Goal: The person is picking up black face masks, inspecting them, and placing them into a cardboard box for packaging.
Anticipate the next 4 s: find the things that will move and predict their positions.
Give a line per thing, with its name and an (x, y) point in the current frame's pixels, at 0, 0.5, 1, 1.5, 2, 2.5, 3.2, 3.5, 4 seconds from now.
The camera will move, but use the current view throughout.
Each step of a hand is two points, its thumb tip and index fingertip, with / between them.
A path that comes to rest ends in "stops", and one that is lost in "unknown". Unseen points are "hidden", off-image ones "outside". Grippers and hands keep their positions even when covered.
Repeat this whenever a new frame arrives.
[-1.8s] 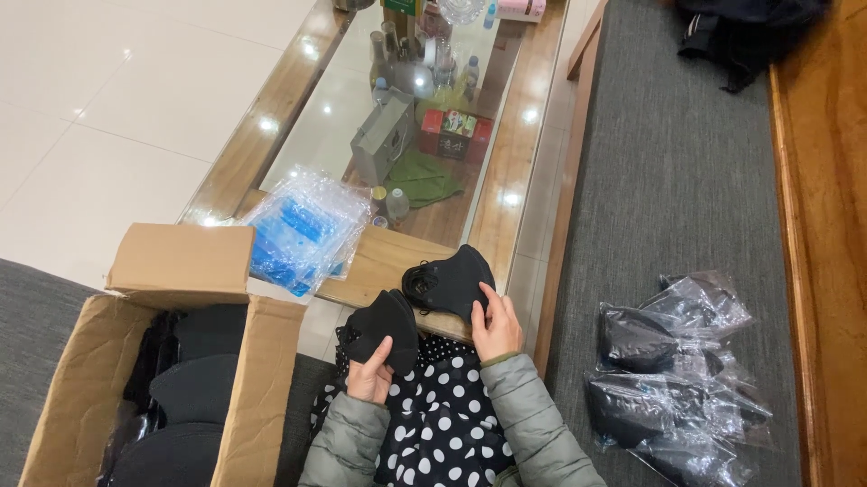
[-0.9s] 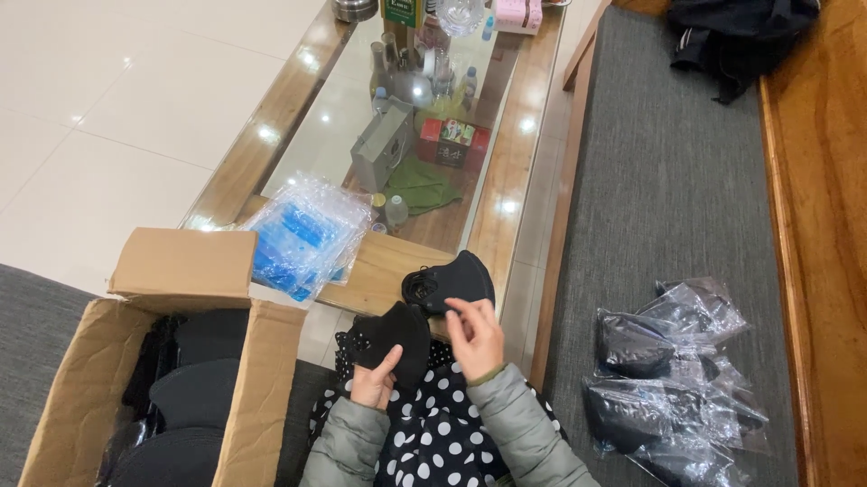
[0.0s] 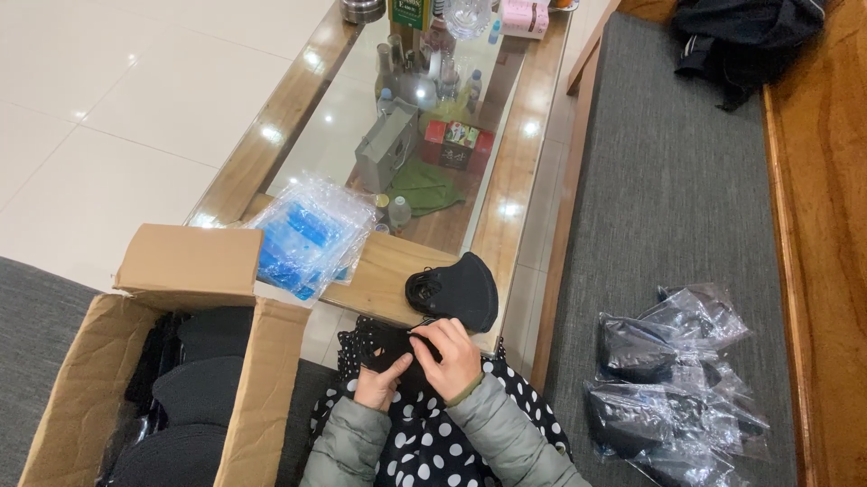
black face mask: hidden hidden (394, 333) (390, 331) (458, 290) stops
left hand: (410, 357)/(403, 333) (397, 349)/(387, 326) (401, 352)/(395, 332) (396, 353)/(384, 328) (385, 344)/(370, 324) (391, 349)/(382, 330) (400, 347)/(384, 325) (404, 348)/(385, 325) (398, 344)/(381, 327)
right hand: (414, 336)/(415, 334) (408, 359)/(408, 342) (419, 352)/(417, 340) (421, 343)/(414, 339) (484, 308)/(487, 302) (489, 305)/(495, 290) (469, 312)/(466, 301) (426, 336)/(424, 317) (412, 351)/(413, 334)

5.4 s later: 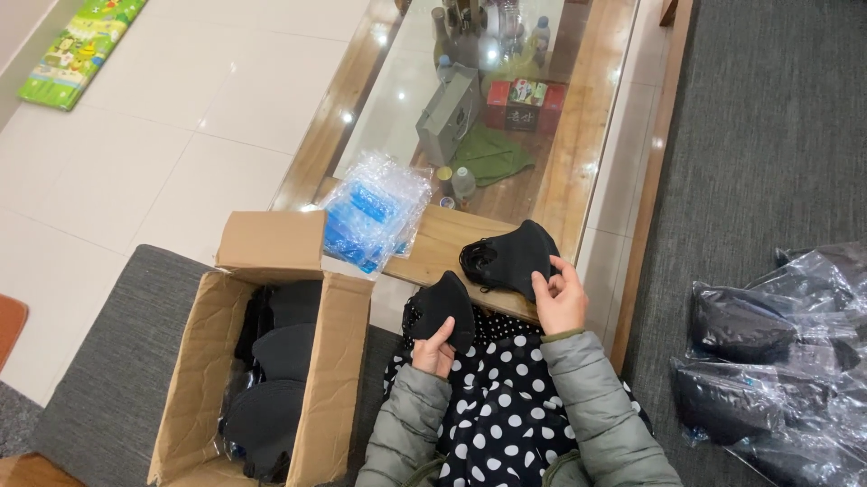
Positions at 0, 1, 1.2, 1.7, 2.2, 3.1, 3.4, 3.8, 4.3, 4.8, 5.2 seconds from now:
black face mask: hidden hidden hidden (451, 308) (445, 307) (514, 259) stops
right hand: (540, 274)/(550, 260) (521, 284)/(523, 273) (475, 313)/(482, 296) (479, 318)/(480, 287) (468, 323)/(467, 315) (535, 276)/(546, 267) (534, 278)/(548, 261) (533, 279)/(543, 263) (530, 278)/(542, 262) (527, 285)/(533, 266) (479, 310)/(480, 290)

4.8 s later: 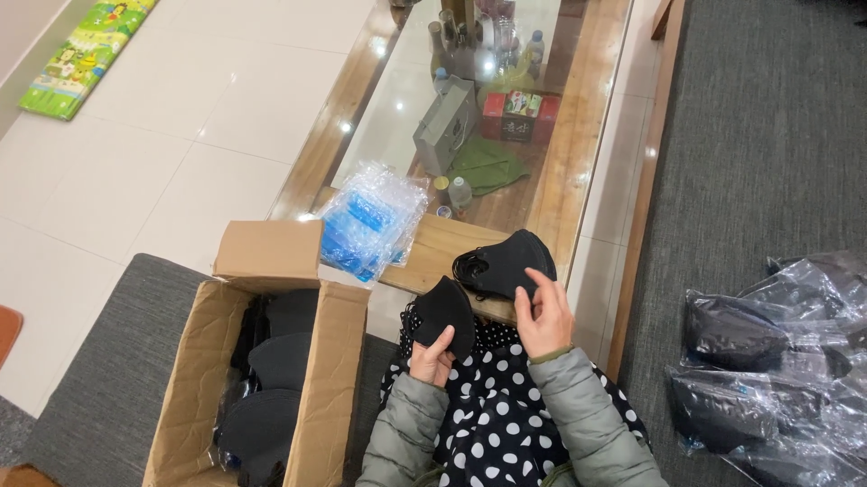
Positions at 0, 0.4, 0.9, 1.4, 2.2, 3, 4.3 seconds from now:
black face mask: hidden hidden hidden hidden (440, 316) (445, 322) (490, 271)
left hand: (452, 325)/(445, 309) (458, 328)/(445, 307) (459, 328)/(445, 308) (459, 328)/(444, 308) (460, 328)/(447, 313) (471, 331)/(458, 319) (451, 323)/(440, 312)
right hand: (521, 291)/(527, 272) (474, 316)/(475, 296) (475, 321)/(472, 297) (472, 326)/(470, 299) (467, 328)/(469, 319) (469, 313)/(461, 296) (517, 292)/(520, 284)

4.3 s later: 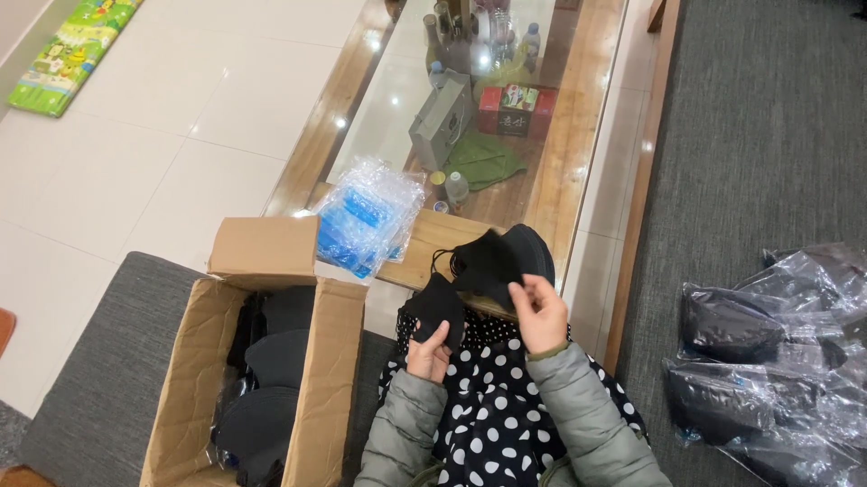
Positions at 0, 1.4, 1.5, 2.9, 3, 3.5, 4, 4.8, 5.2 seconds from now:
bunch of black face masks: (435, 310) (435, 308) (435, 308) (440, 312) (443, 315) (450, 319) (448, 320) (439, 312) (434, 309)
black face mask: (486, 265) (510, 261) (510, 260) (510, 261) (510, 261) (510, 261) (510, 261) (510, 261) hidden
black face mask: hidden hidden hidden hidden hidden hidden (448, 317) (444, 303) (482, 279)
left hand: (448, 317)/(437, 306) (450, 321)/(439, 305) (450, 321)/(439, 305) (455, 321)/(444, 307) (460, 323)/(448, 311) (470, 329)/(456, 328) (475, 329)/(460, 323) (457, 331)/(450, 322) (449, 320)/(441, 309)
right hand: (514, 285)/(517, 278) (528, 286)/(531, 267) (528, 286)/(532, 267) (511, 290)/(507, 272) (489, 300)/(488, 279) (470, 310)/(468, 287) (468, 310)/(465, 300) (468, 318)/(460, 313) (508, 293)/(510, 284)

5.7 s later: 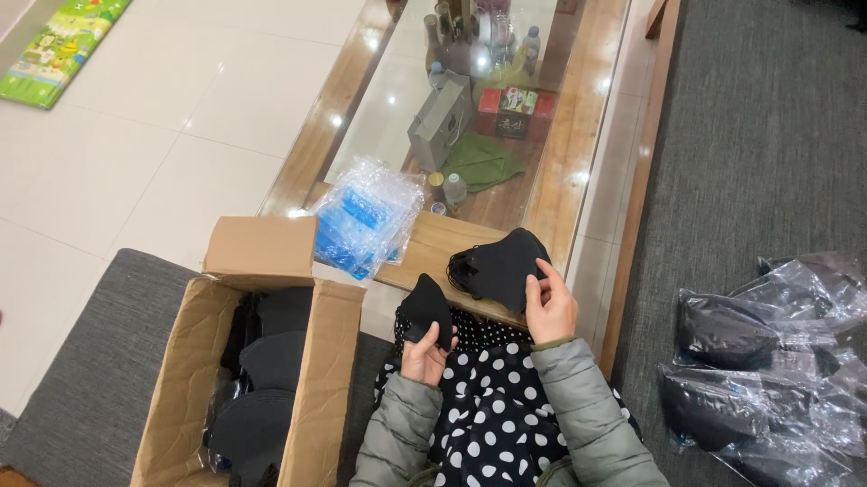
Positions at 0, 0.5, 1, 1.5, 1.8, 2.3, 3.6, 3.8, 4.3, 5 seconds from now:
bunch of black face masks: (425, 308) (427, 309) (428, 308) (428, 307) (428, 307) (428, 307) (449, 319) (451, 322) (435, 313) hidden
black face mask: hidden hidden hidden hidden hidden hidden (449, 319) (451, 322) (435, 313) (501, 267)
left hand: (437, 324)/(434, 313) (441, 325)/(436, 314) (440, 325)/(438, 316) (441, 325)/(439, 317) (441, 325)/(439, 316) (442, 325)/(439, 316) (468, 331)/(457, 310) (469, 335)/(456, 312) (449, 330)/(446, 321) (453, 329)/(451, 316)
right hand: (534, 278)/(538, 263) (520, 286)/(528, 268) (519, 285)/(528, 267) (518, 284)/(527, 265) (519, 284)/(528, 266) (519, 284)/(528, 266) (472, 314)/(476, 288) (472, 313)/(475, 288) (457, 333)/(457, 325) (520, 289)/(529, 270)

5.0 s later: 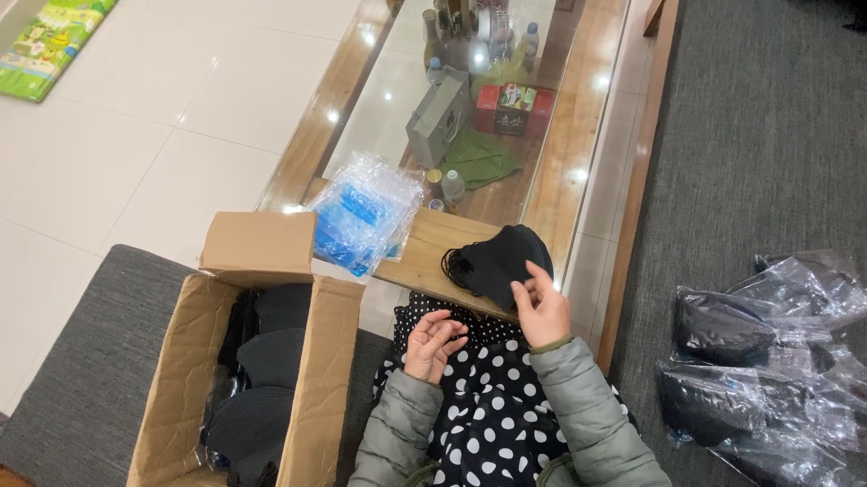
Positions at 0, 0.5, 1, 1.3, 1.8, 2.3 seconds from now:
right hand: (517, 285)/(526, 267) (528, 279)/(537, 258) (531, 277)/(541, 255) (531, 277)/(543, 254) (527, 278)/(551, 252) (519, 278)/(555, 248)

